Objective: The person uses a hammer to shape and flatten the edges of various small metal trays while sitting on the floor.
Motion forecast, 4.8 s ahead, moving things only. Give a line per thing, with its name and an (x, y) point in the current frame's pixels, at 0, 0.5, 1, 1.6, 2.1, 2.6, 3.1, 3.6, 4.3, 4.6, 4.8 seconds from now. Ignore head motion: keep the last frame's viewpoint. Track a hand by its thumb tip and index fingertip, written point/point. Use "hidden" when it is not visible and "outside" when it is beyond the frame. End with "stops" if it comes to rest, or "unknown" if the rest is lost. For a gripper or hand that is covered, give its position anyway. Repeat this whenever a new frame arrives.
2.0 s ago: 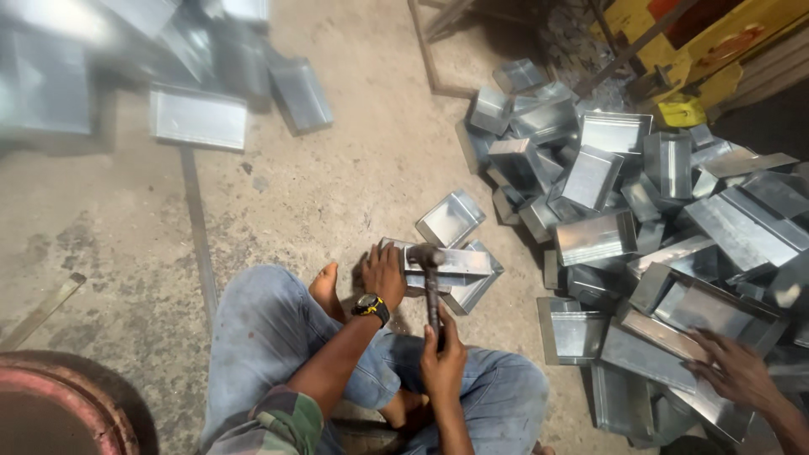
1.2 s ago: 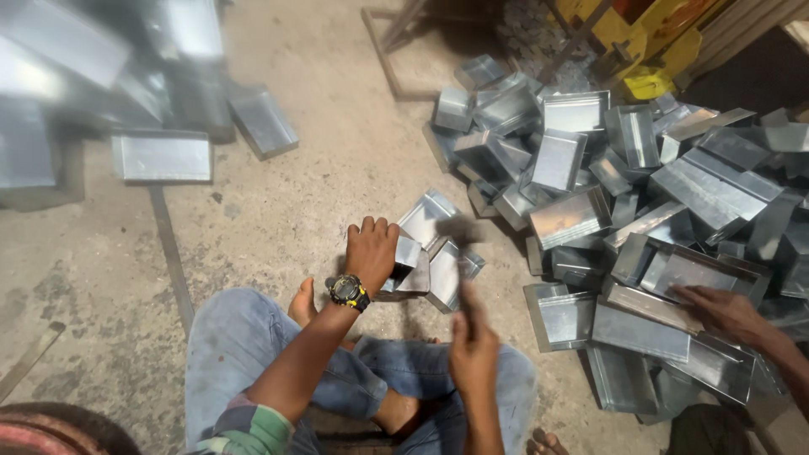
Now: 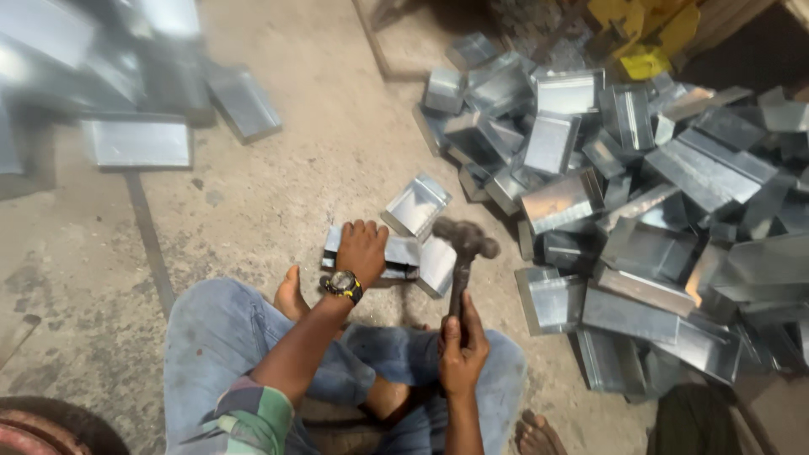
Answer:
ball-peen hammer: (461, 269) (455, 279) (443, 273) (452, 302) (428, 309) (432, 308) (439, 302) (509, 290) (504, 275) (446, 282) (457, 287)
rectangular sheet-metal tray: (372, 254) (371, 255) (372, 258) (124, 53) hidden hidden hidden hidden hidden hidden hidden
rectangular sheet-metal tray: (416, 206) (416, 206) (416, 206) (416, 206) (416, 206) (408, 212) (380, 271) (389, 260) (393, 242) (391, 238) (389, 256)
left hand: (377, 246)/(379, 238) (375, 247)/(377, 240) (371, 253)/(375, 235) (114, 97)/(161, 111) (392, 240)/(401, 226) (380, 230)/(383, 227) (432, 264)/(415, 264) (404, 266)/(388, 225) (404, 243)/(393, 210) (401, 242)/(395, 209) (379, 233)/(380, 227)
right hand: (451, 321)/(464, 296) (446, 323)/(458, 300) (437, 318)/(447, 296) (445, 325)/(455, 310) (426, 340)/(430, 325) (429, 337)/(434, 318) (437, 332)/(445, 313) (478, 339)/(506, 320) (482, 322)/(498, 306) (443, 319)/(454, 299) (452, 326)/(464, 308)

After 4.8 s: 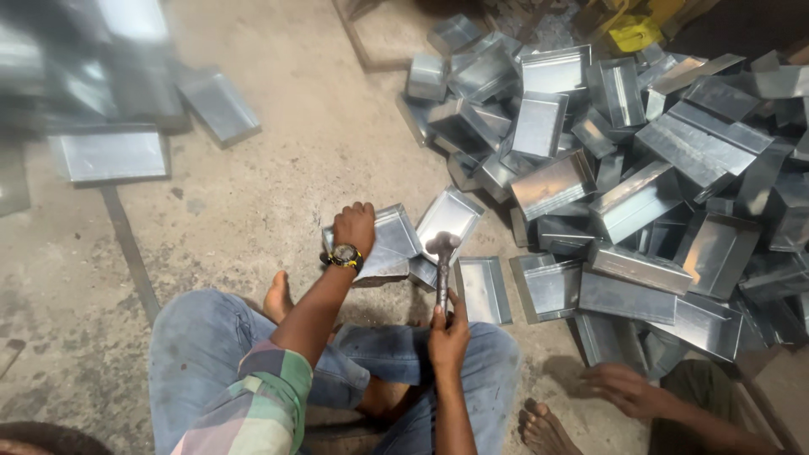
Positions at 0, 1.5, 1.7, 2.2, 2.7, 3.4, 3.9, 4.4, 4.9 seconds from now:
ball-peen hammer: (442, 269) (422, 248) (441, 264) (504, 258) (447, 252) (446, 262) (561, 295) (429, 242) (541, 217)
rectangular sheet-metal tray: (374, 240) (366, 250) (366, 256) (369, 247) (370, 250) (368, 250) (368, 251) (384, 239) (386, 240)
left hand: (363, 218)/(364, 212) (383, 267)/(363, 238) (359, 237)/(356, 217) (372, 254)/(367, 232) (371, 250)/(368, 230) (372, 255)/(368, 235) (326, 254)/(312, 230) (341, 251)/(332, 230) (345, 259)/(336, 234)
right hand: (438, 308)/(449, 289) (420, 288)/(432, 269) (437, 300)/(451, 283) (481, 306)/(505, 279) (447, 289)/(461, 266) (440, 309)/(450, 284) (510, 334)/(534, 302) (413, 288)/(429, 263) (446, 255)/(467, 227)

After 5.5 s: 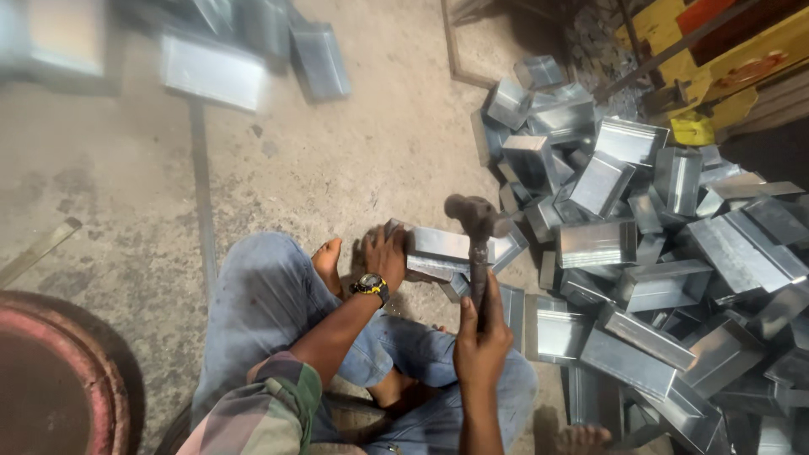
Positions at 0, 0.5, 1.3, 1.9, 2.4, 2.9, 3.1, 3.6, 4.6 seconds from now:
ball-peen hammer: (478, 253) (463, 261) (546, 316) (557, 344) (655, 395) (500, 290) (499, 306) (628, 388) (460, 277)
rectangular sheet-metal tray: (446, 252) (442, 247) (432, 249) (438, 241) (431, 258) (428, 254) (429, 257) (432, 258) (442, 251)
left hand: (399, 250)/(400, 227) (398, 248)/(399, 222) (387, 245)/(391, 222) (426, 233)/(420, 210) (449, 280)/(458, 238) (436, 261)/(440, 243) (439, 263)/(443, 244) (386, 259)/(384, 231) (400, 253)/(400, 231)
right hand: (465, 295)/(487, 266) (452, 300)/(472, 276) (496, 316)/(510, 314) (515, 365)/(534, 355) (590, 398)/(613, 380) (491, 334)/(502, 318) (484, 342)/(497, 325) (554, 388)/(592, 376) (447, 310)/(470, 286)

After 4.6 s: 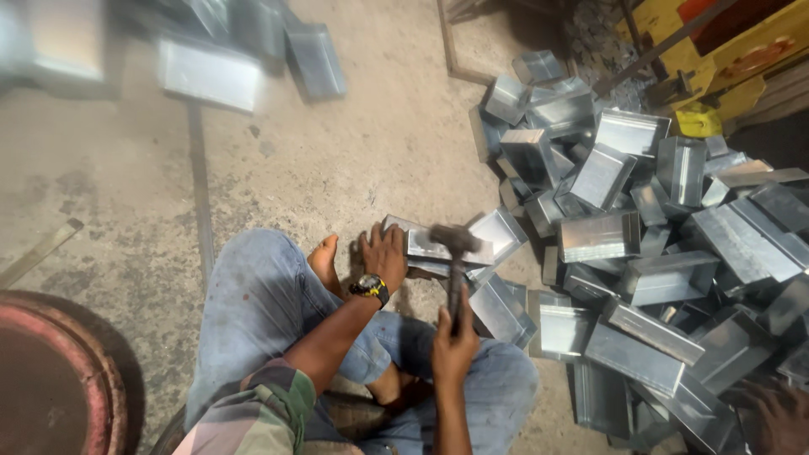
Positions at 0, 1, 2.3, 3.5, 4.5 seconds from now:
ball-peen hammer: (455, 270) (518, 307) (510, 315) (494, 277) (504, 306)
rectangular sheet-metal tray: (440, 248) (372, 152) hidden hidden hidden
rectangular sheet-metal tray: (493, 239) (493, 239) (508, 236) (423, 247) (439, 254)
left hand: (398, 250)/(398, 229) (343, 178)/(351, 178) (487, 255)/(485, 255) (424, 265)/(423, 213) (416, 230)/(417, 220)
right hand: (443, 303)/(466, 279) (490, 330)/(513, 321) (486, 341)/(505, 334) (479, 309)/(499, 291) (483, 333)/(507, 321)

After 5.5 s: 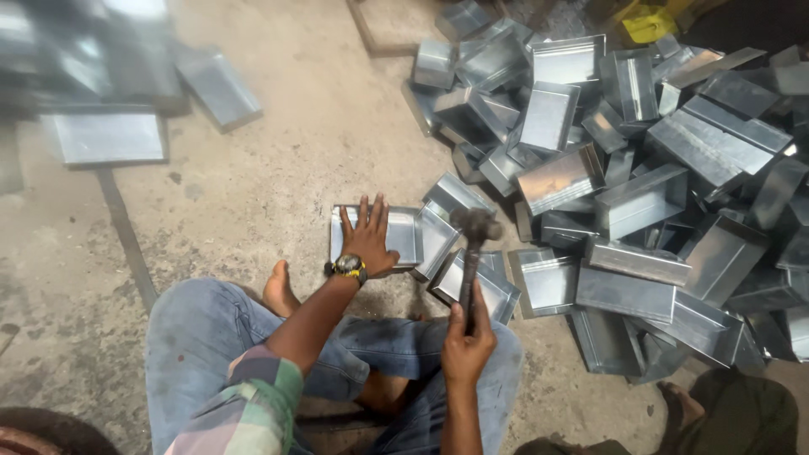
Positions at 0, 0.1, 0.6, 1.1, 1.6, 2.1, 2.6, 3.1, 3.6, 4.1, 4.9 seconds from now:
ball-peen hammer: (471, 259) (481, 249) (465, 266) (485, 263) (494, 253) (480, 252) (418, 248) (468, 261) (496, 265) (459, 247) (633, 349)
rectangular sheet-metal tray: (377, 236) (377, 244) (378, 251) (380, 239) (381, 231) (402, 231) (389, 227) (399, 226) (372, 236) stops
left hand: (394, 257)/(382, 204) (393, 265)/(382, 212) (370, 227)/(368, 217) (384, 246)/(378, 223) (371, 233)/(376, 222) (364, 249)/(360, 230) (365, 244)/(357, 227) (361, 245)/(355, 227) (360, 235)/(366, 226) (366, 234)/(371, 222) (328, 242)/(311, 216)
right hand: (457, 308)/(477, 282) (460, 299)/(482, 276) (452, 303)/(470, 282) (465, 311)/(487, 288) (468, 306)/(493, 282) (456, 298)/(477, 277) (421, 309)/(432, 279) (449, 320)/(469, 293) (475, 324)/(499, 296) (450, 292)/(466, 265) (537, 353)/(565, 322)

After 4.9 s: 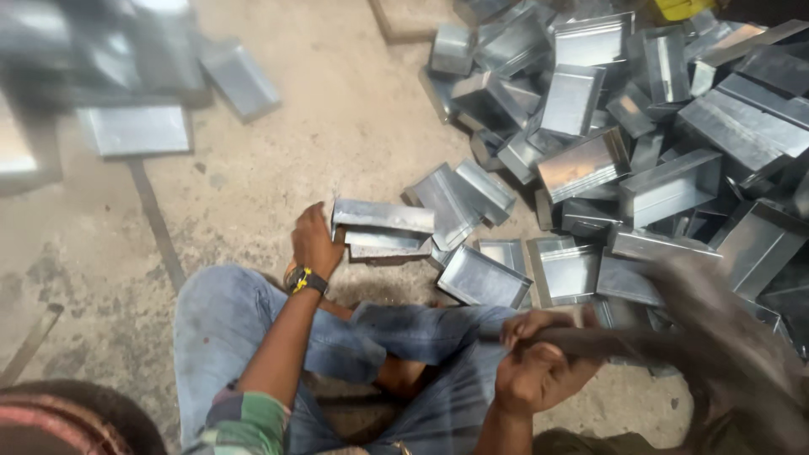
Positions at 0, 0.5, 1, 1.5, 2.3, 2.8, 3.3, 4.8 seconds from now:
ball-peen hammer: (645, 344) (523, 258) (455, 240) (458, 246) (464, 243) (502, 242) (460, 231) (483, 258)
rectangular sheet-metal tray: (383, 224) (405, 223) (403, 223) (403, 225) (406, 218) (385, 224) (390, 221) (394, 223)
left hand: (339, 228)/(323, 202) (360, 236)/(351, 211) (357, 233)/(347, 206) (358, 234)/(349, 208) (358, 232)/(350, 208) (372, 215)/(379, 200) (382, 219)/(386, 203) (386, 226)/(390, 205)
right hand: (543, 344)/(573, 314) (481, 296)/(487, 284) (440, 274)/(452, 265) (431, 284)/(437, 273) (442, 277)/(449, 265) (475, 294)/(503, 267) (458, 278)/(476, 248) (478, 317)/(492, 282)

